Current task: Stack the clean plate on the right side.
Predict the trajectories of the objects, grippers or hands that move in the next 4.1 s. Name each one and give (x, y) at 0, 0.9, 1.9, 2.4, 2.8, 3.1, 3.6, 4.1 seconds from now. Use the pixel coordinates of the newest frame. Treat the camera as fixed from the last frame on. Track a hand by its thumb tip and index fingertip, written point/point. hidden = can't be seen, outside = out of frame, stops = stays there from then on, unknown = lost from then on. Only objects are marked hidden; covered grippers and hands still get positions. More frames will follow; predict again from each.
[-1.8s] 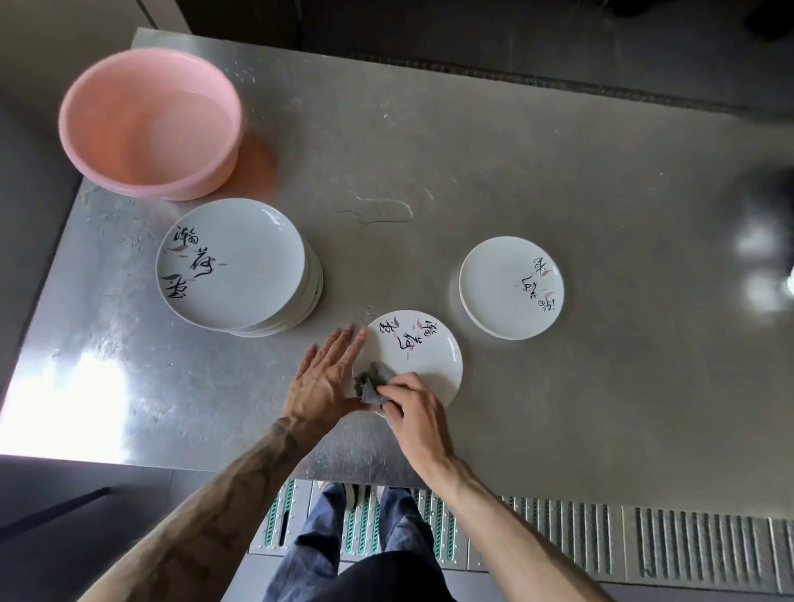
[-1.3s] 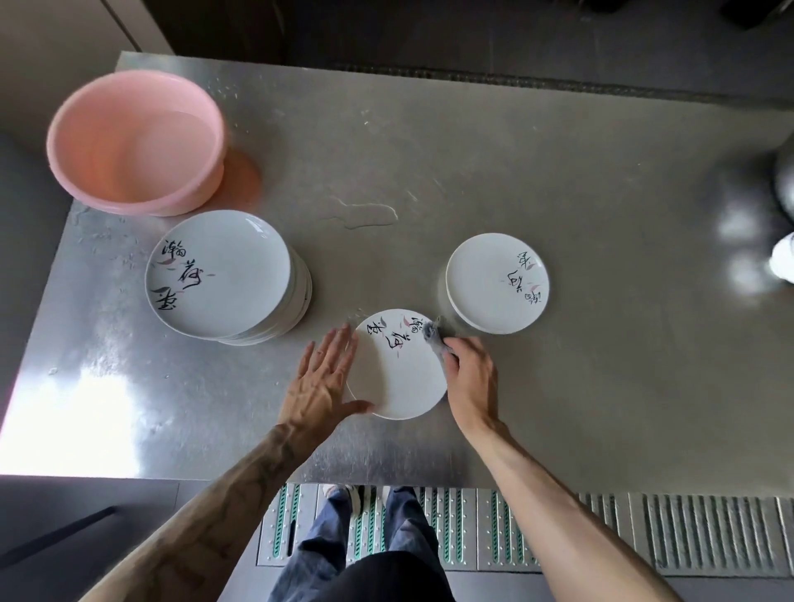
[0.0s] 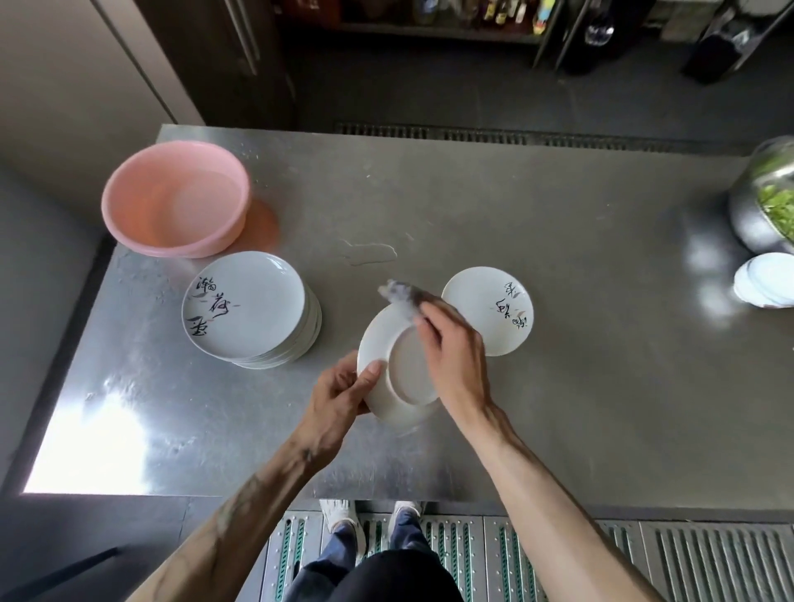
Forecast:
gray cloth: (404, 297) (438, 281) (387, 289) (357, 320) (387, 300) (376, 298) (431, 287) (415, 299)
white plate with calligraphy: (406, 362) (390, 342) (382, 332) (386, 318) (384, 326) (384, 323) (382, 318) (365, 294)
left hand: (381, 363)/(394, 359) (347, 348)/(368, 335) (345, 331)/(366, 323) (353, 332)/(369, 320) (349, 326)/(371, 325) (343, 327)/(364, 316) (339, 326)/(360, 310) (331, 311)/(342, 286)
right hand: (425, 318)/(415, 301) (456, 301)/(449, 312) (417, 316)/(403, 283) (381, 349)/(370, 318) (392, 320)/(398, 303) (384, 323)/(383, 309) (441, 303)/(445, 327) (416, 321)/(412, 334)

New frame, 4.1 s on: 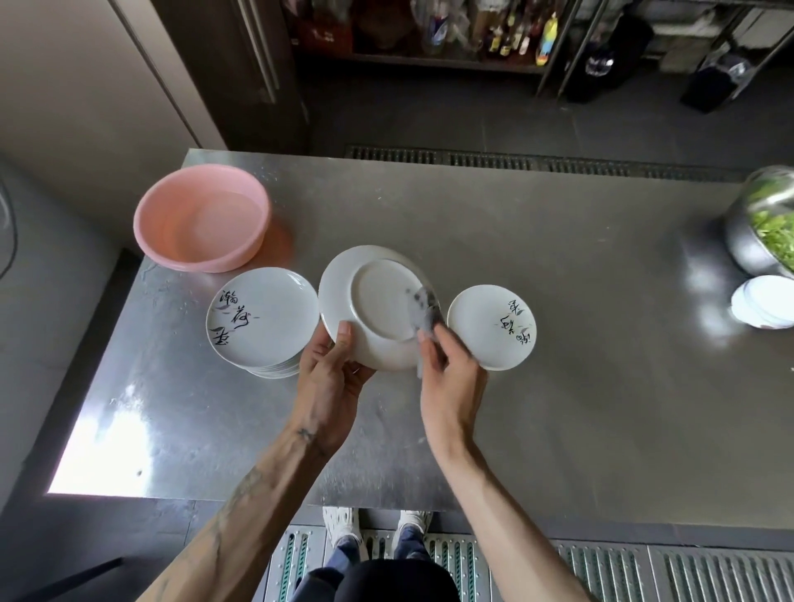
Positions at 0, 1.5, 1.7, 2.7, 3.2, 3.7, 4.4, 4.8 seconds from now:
gray cloth: (426, 313) (355, 315) (366, 304) (475, 334) (507, 324) (535, 325) (537, 329) (522, 330)
white plate with calligraphy: (380, 308) (394, 356) (397, 359) (425, 346) (448, 329) (478, 318) (489, 325) (489, 321)
left hand: (349, 323)/(358, 300) (365, 356)/(382, 358) (366, 357)/(384, 354) (399, 363)/(382, 382) (428, 350)/(440, 346) (473, 358)/(451, 294) (472, 360)/(445, 301) (461, 353)/(441, 311)
right hand: (426, 333)/(423, 345) (383, 326)/(375, 312) (393, 315)/(385, 302) (479, 327)/(473, 333) (505, 330)/(515, 331) (534, 331)/(536, 335) (543, 339)/(555, 344) (527, 330)/(534, 342)

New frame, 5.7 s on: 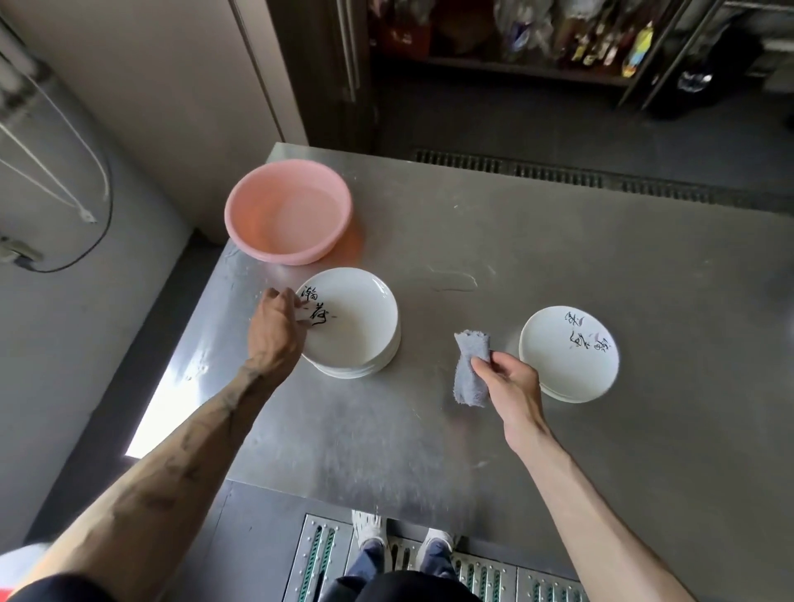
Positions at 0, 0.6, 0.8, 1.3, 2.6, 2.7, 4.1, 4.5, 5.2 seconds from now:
gray cloth: (470, 367) (472, 372) (480, 368) (504, 393) (447, 392) (435, 398) (439, 406) (429, 433) (448, 456)
white plate with calligraphy: (345, 318) (342, 321) (357, 322) (466, 417) (462, 422) (463, 421) (466, 425) stops
left hand: (304, 329)/(297, 311) (285, 335)/(298, 313) (305, 338)/(319, 309) (411, 410)/(438, 390) (446, 460)/(422, 382) (447, 459)/(422, 384) (450, 465)/(426, 384) stops
right hand: (474, 362)/(478, 373) (476, 365)/(479, 378) (485, 363)/(491, 378) (508, 393)/(516, 408) (445, 408)/(453, 396) (432, 421)/(434, 405) (443, 427)/(436, 413) (441, 453)/(432, 440) (455, 469)/(445, 461)

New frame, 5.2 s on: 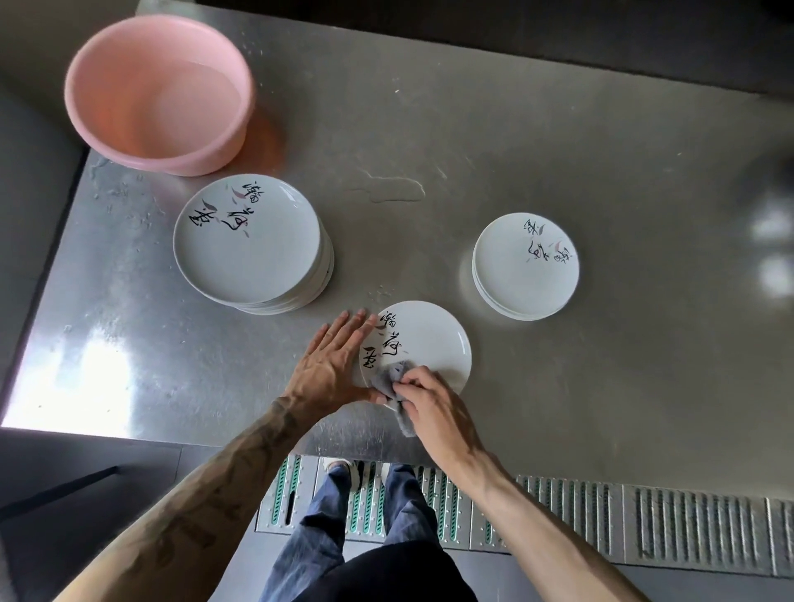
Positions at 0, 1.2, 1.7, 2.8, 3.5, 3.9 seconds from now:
gray cloth: (393, 390) (415, 332) (448, 353) (455, 378) (462, 294) (467, 256)
white plate with calligraphy: (416, 357) (417, 354) (417, 354) (424, 346) (437, 330) (446, 317)
left hand: (391, 401)/(370, 313) (394, 398)/(371, 311) (395, 397)/(372, 311) (404, 390)/(407, 354) (428, 336)/(393, 367) (418, 318)/(431, 328)
right hand: (401, 403)/(390, 395) (428, 347)/(418, 334) (461, 374)/(460, 355) (470, 389)/(471, 371) (458, 317)/(475, 301) (473, 291)/(481, 258)

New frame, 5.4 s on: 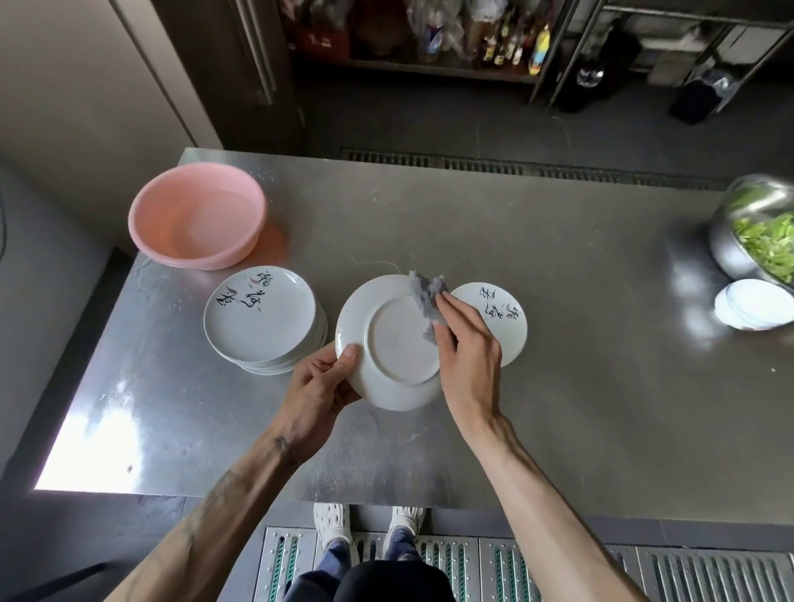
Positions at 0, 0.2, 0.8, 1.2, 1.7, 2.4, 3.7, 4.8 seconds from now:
gray cloth: (428, 299) (365, 304) (389, 307) (361, 319) (394, 315) (424, 299) (432, 278) (525, 328)
white plate with calligraphy: (395, 343) (394, 337) (385, 340) (389, 334) (380, 328) (376, 301) (414, 344) (481, 323)
left hand: (356, 348)/(376, 347) (354, 341)/(376, 343) (347, 342)/(369, 343) (346, 341)/(369, 338) (337, 335)/(361, 326) (340, 316)/(359, 305) (388, 348)/(396, 365) (463, 356)/(450, 306)
right hand: (445, 327)/(442, 296) (399, 341)/(382, 305) (422, 341)/(406, 307) (396, 348)/(380, 314) (424, 348)/(409, 315) (435, 334)/(434, 301) (456, 286)/(443, 286) (524, 336)/(530, 336)

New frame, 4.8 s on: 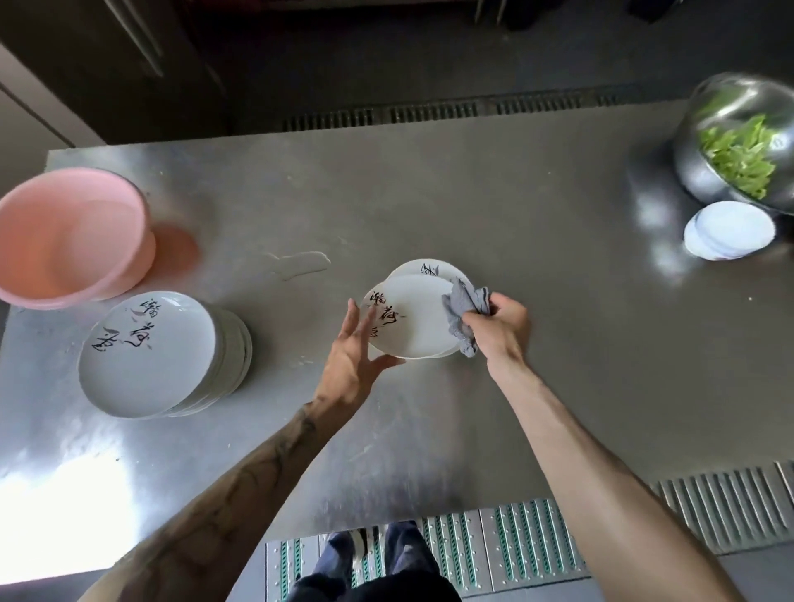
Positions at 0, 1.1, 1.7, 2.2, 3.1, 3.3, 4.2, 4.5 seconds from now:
gray cloth: (466, 313) (445, 329) (325, 348) (300, 367) (348, 394) (332, 397) (297, 410) (333, 375)
white plate with calligraphy: (148, 354) (148, 354) (148, 354) (152, 358) (326, 430) (331, 426) (335, 414) (333, 412)
left hand: (398, 359)/(376, 303) (368, 354)/(354, 308) (136, 377)/(103, 349) (85, 390)/(103, 357) (275, 436)/(295, 404) (285, 438)/(292, 395) (324, 463)/(285, 397) (324, 457)/(284, 389)
right hand: (467, 322)/(474, 320) (453, 342)/(457, 341) (337, 355)/(350, 360) (316, 372)/(328, 380) (359, 405)/(355, 403) (326, 421)/(336, 404) (301, 423)/(298, 419) (349, 391)/(344, 384)

